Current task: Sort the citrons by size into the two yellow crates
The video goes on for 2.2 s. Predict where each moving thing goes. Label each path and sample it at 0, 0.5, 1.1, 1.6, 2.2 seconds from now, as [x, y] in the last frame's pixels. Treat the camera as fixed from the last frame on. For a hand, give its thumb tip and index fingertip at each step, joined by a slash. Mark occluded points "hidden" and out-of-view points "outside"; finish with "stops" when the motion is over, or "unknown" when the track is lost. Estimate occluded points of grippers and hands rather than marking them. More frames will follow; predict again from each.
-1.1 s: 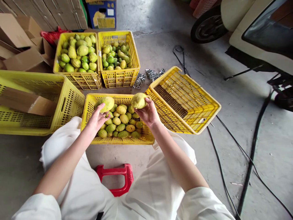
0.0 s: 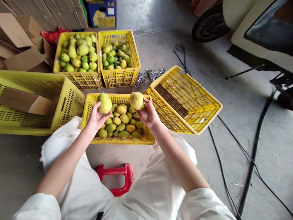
right hand: [141, 97]/[141, 97] [140, 98]/[139, 98] [139, 99]/[138, 98] [143, 95]/[140, 97] [147, 93]/[141, 94]

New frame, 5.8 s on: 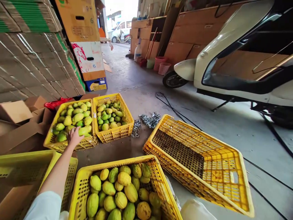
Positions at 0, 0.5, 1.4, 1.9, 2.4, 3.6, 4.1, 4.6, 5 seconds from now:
bumpy green citron: hidden hidden hidden hidden hidden [163, 180] [207, 163] [193, 169] [154, 211]
ridged yellow citron: hidden hidden hidden hidden hidden hidden hidden [151, 197] [114, 213]
left hand: [89, 135]/[82, 130] [98, 150]/[91, 140] outside outside outside [141, 214]/[144, 194] unknown

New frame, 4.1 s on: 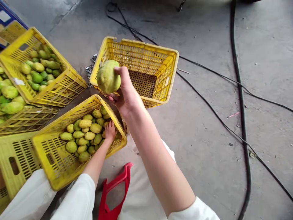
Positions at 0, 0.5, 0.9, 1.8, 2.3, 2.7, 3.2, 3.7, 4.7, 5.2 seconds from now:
bumpy green citron: [109, 77] [97, 90] [50, 139] [56, 140] [57, 136] [59, 137] [58, 141] [52, 146] [54, 143] [49, 141]
ridged yellow citron: hidden [100, 126] [38, 154] [31, 156] [30, 156] [35, 154] [38, 151] [31, 155] [28, 157] [30, 155]
right hand: [115, 67]/[105, 79] [96, 77]/[95, 92] [43, 130]/[44, 136] [52, 133]/[54, 135] [52, 130]/[56, 130] [52, 130]/[57, 130] [55, 134]/[57, 137] [47, 142]/[53, 140] [45, 139]/[53, 137] [38, 139]/[56, 133]

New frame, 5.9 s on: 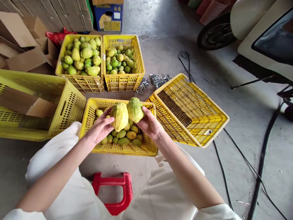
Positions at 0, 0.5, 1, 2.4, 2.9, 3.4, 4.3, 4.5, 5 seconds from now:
bumpy green citron: [135, 109] [135, 107] [132, 110] [139, 109] [139, 112] [137, 112] [133, 112] [131, 113] [130, 112]
ridged yellow citron: [119, 116] [112, 107] [114, 109] [109, 111] [108, 110] [112, 114] [108, 113] [111, 117] [114, 116]
left hand: [114, 117]/[114, 105] [109, 111]/[108, 102] [114, 114]/[107, 104] [105, 109]/[105, 105] [103, 106]/[103, 106] [109, 109]/[110, 108] [102, 106]/[104, 107] [108, 110]/[108, 109] [111, 111]/[111, 109]
right hand: [139, 106]/[136, 106] [141, 108]/[137, 105] [135, 112]/[136, 106] [143, 100]/[142, 104] [142, 101]/[139, 105] [140, 103]/[137, 105] [135, 104]/[134, 107] [133, 106]/[132, 108] [134, 108]/[135, 109]

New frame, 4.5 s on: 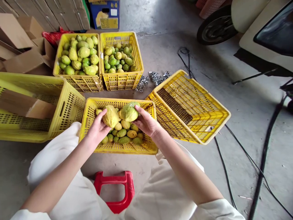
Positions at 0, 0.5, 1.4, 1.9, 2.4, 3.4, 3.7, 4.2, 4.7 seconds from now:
bumpy green citron: [130, 112] [129, 111] [132, 106] [133, 107] [130, 110] [129, 109] [130, 109] [133, 107] [129, 112]
ridged yellow citron: [110, 116] [113, 116] [111, 110] [112, 112] [115, 115] [113, 110] [114, 110] [114, 110] [109, 110]
right hand: [132, 104]/[131, 107] [133, 107]/[134, 108] [134, 104]/[137, 104] [137, 101]/[136, 103] [133, 103]/[134, 106] [131, 107]/[132, 108] [131, 108]/[133, 107] [136, 103]/[136, 105] [133, 105]/[132, 107]

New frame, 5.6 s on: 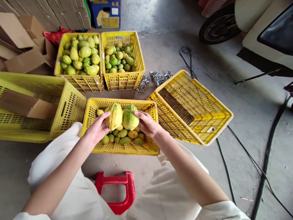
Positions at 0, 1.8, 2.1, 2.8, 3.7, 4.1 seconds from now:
ridged yellow citron: [114, 116] [98, 114] [96, 115] [122, 89] [129, 66] [129, 66]
left hand: [110, 112]/[109, 111] [68, 110]/[76, 111] [80, 115]/[77, 112] [118, 81]/[121, 83] [105, 139]/[105, 135] [103, 140]/[104, 136]
right hand: [131, 112]/[130, 113] [105, 99]/[107, 99] [129, 137]/[135, 136] [123, 147]/[121, 137] [124, 145]/[123, 141] [124, 145]/[124, 142]

